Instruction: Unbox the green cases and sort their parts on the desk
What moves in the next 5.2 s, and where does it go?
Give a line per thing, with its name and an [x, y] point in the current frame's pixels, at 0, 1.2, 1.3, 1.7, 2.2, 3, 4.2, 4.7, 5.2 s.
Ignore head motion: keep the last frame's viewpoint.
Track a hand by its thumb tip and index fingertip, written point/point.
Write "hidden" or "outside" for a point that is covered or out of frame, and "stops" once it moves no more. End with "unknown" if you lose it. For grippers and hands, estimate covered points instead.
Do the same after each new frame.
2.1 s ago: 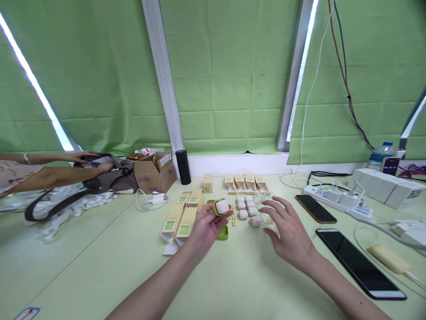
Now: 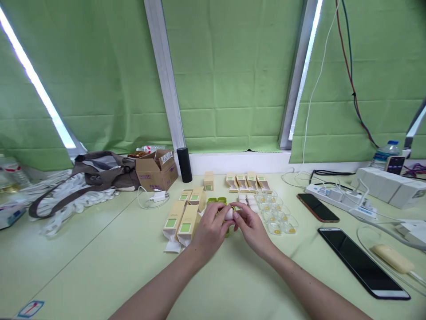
green plastic case: [226, 216] [225, 217] [225, 217] [225, 217] [227, 213] [220, 206] stops
white rounded insert: [230, 214] [234, 215] [234, 215] [233, 213] [236, 210] [248, 199] [244, 219] stops
left hand: [231, 218]/[234, 207] [229, 215]/[231, 206] [229, 215]/[231, 206] [227, 214]/[231, 206] [234, 218]/[233, 207] [222, 210]/[218, 197] stops
right hand: [233, 213]/[230, 206] [235, 221]/[228, 205] [235, 221]/[228, 205] [236, 219]/[227, 205] [238, 216]/[232, 206] [255, 197]/[247, 197] [256, 222]/[246, 223] [253, 221]/[247, 223] [252, 221]/[247, 222]

